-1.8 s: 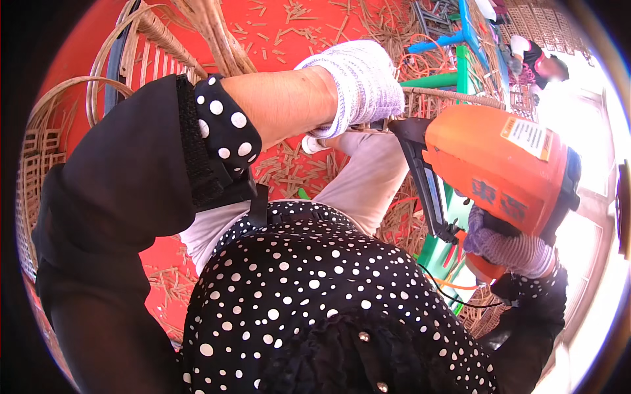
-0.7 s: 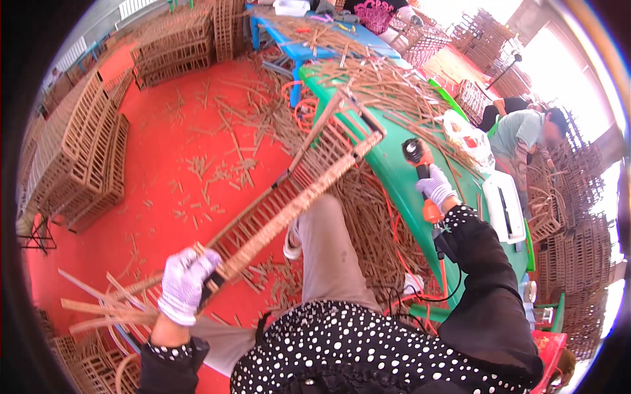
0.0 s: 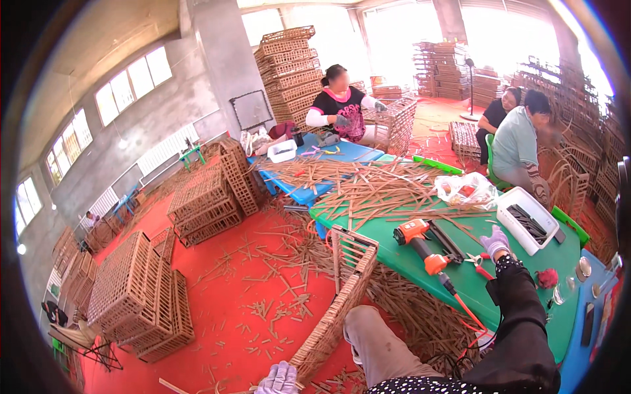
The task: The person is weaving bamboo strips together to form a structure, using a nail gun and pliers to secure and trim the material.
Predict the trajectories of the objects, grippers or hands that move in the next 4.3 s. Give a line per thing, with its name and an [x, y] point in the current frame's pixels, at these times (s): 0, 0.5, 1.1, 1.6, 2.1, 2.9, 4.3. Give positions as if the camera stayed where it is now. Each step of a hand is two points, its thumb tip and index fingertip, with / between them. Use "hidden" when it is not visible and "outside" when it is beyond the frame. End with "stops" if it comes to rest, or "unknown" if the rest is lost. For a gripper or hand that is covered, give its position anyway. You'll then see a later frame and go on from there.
red-handled cutting pliers: [479, 265] [479, 265] [488, 268] [493, 263] [356, 268] [281, 333] [410, 240]
woven bamboo basket frame: [328, 315] [328, 318] [316, 316] [311, 318] [277, 348] [258, 371] [269, 349]
left hand: [293, 386]/[291, 367] [288, 383]/[286, 364] [281, 372]/[274, 358] [274, 375]/[276, 360] [250, 345]/[254, 342] [244, 343]/[251, 343] [230, 351]/[231, 349]
right hand: [479, 240]/[494, 226] [476, 275]/[490, 245] [484, 281]/[495, 262] [493, 275]/[502, 267] [375, 273]/[360, 252] [299, 327]/[271, 313] [404, 248]/[400, 231]

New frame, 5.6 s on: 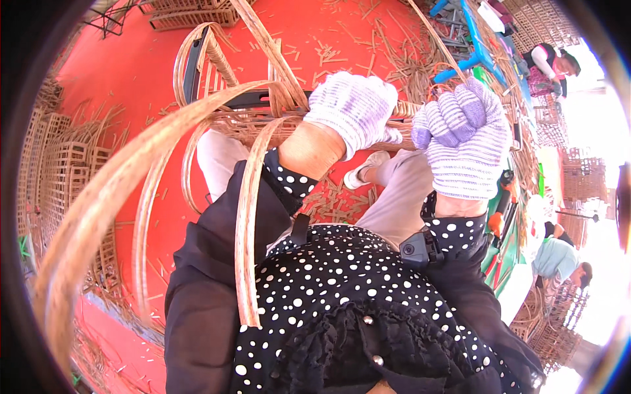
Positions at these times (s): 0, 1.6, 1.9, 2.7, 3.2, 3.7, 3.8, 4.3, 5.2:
woven bamboo basket frame: [315, 123] [363, 135] [353, 128] [347, 104] [357, 106] [356, 114] [357, 115] [367, 125] [348, 119]
left hand: [393, 130]/[376, 98] [371, 139]/[387, 117] [370, 102]/[387, 83] [348, 155]/[342, 147] [338, 114]/[336, 89] [379, 109]/[377, 113] [386, 122]/[389, 132] [382, 61]/[366, 60] [341, 146]/[346, 138]
right hand: [473, 76]/[477, 121] [392, 104]/[404, 79] [385, 107]/[391, 91] [387, 73]/[390, 60] [387, 88]/[385, 72] [382, 106]/[370, 77] [379, 108]/[367, 75] [376, 118]/[383, 83] [381, 105]/[374, 88]

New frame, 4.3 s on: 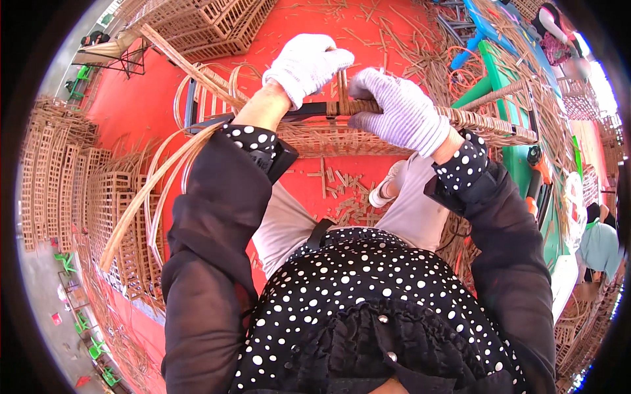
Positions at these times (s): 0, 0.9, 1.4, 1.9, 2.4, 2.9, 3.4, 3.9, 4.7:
woven bamboo basket frame: [350, 128] [336, 125] [335, 127] [345, 135] [340, 132] [327, 127] [337, 126] [336, 125] [344, 141]
left hand: [350, 63]/[338, 67] [340, 151]/[342, 144] [355, 127]/[357, 122] [330, 126]/[340, 121] [327, 37]/[332, 41] [331, 133]/[332, 122] [336, 139]/[337, 131] [333, 123]/[335, 119] [335, 127]/[346, 150]
right hand: [354, 119]/[352, 84] [355, 106]/[350, 91] [354, 111]/[347, 95] [351, 122]/[348, 103] [343, 124]/[339, 102] [345, 105]/[342, 92] [349, 104]/[347, 91] [345, 110]/[340, 96] [328, 134]/[342, 116]

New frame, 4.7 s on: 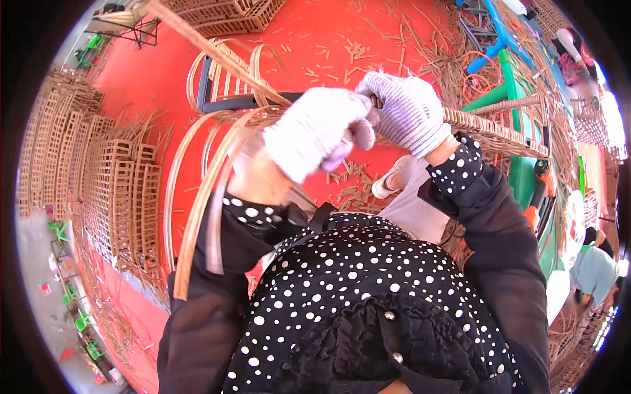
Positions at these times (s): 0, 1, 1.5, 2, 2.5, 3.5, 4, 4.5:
orange pneumatic nail gun: [539, 192] [539, 192] [539, 192] [564, 192] [499, 157] [482, 129] [561, 198] [540, 199]
woven bamboo basket frame: [370, 118] [397, 121] [423, 119] [381, 118] [377, 121] [373, 120] [398, 112] [444, 126]
left hand: [366, 101]/[372, 127] [393, 112]/[382, 116] [372, 107]/[364, 106] [394, 108]/[383, 105] [410, 109]/[387, 106] [412, 109]/[401, 106] [402, 97]/[389, 94] [363, 128]/[390, 108]
right hand: [353, 110]/[368, 96] [477, 113]/[490, 98] [526, 186]/[552, 193] [566, 204]/[565, 197] [536, 201]/[531, 179] [503, 182]/[496, 162] [560, 205]/[557, 201] [544, 195]/[548, 197]

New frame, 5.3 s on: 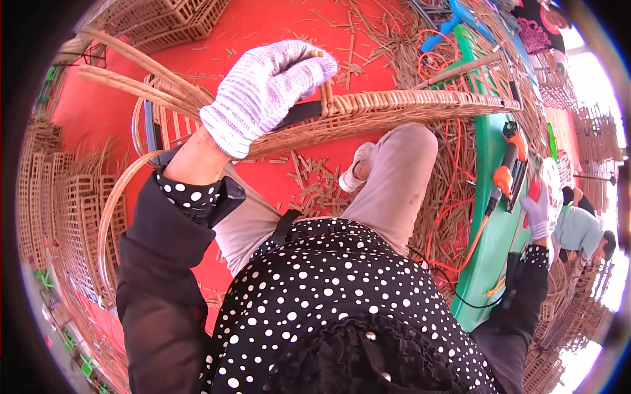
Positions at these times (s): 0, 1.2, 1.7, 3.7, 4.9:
red-handled cutting pliers: [533, 192] [519, 223] [510, 280] hidden hidden
woven bamboo basket frame: [335, 113] [306, 127] [334, 135] [325, 114] [317, 111]
left hand: [325, 69]/[327, 69] [246, 117]/[239, 102] [350, 21]/outside [325, 134]/[330, 97] [311, 130]/[312, 125]
right hand: [524, 197]/[532, 182] [516, 208]/[537, 201] [350, 76]/[341, 68] [314, 43]/[323, 35] [336, 81]/[330, 63]

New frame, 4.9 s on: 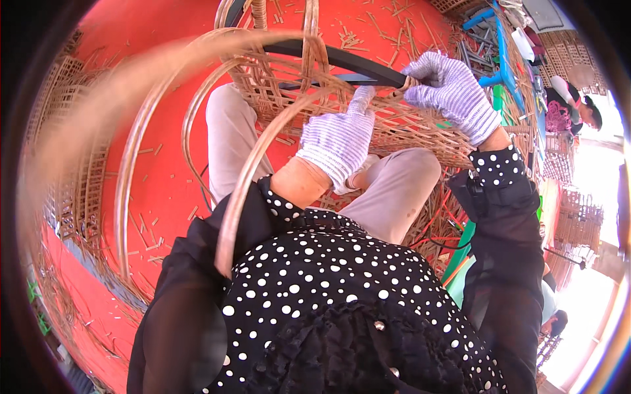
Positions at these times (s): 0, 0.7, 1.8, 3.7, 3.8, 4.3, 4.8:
woven bamboo basket frame: [370, 108] [393, 116] [367, 115] [360, 124] [362, 125] [361, 124] [360, 114]
left hand: [354, 123]/[354, 119] [429, 109]/[442, 108] [357, 128]/[350, 124] [350, 131]/[350, 123] [353, 133]/[352, 124] [358, 143]/[361, 129] [373, 146]/[356, 121]
right hand: [404, 92]/[404, 74] [405, 110]/[415, 84] [390, 107]/[391, 91] [383, 116]/[382, 95] [383, 116]/[382, 95] [383, 116]/[384, 98] [379, 156]/[386, 115]

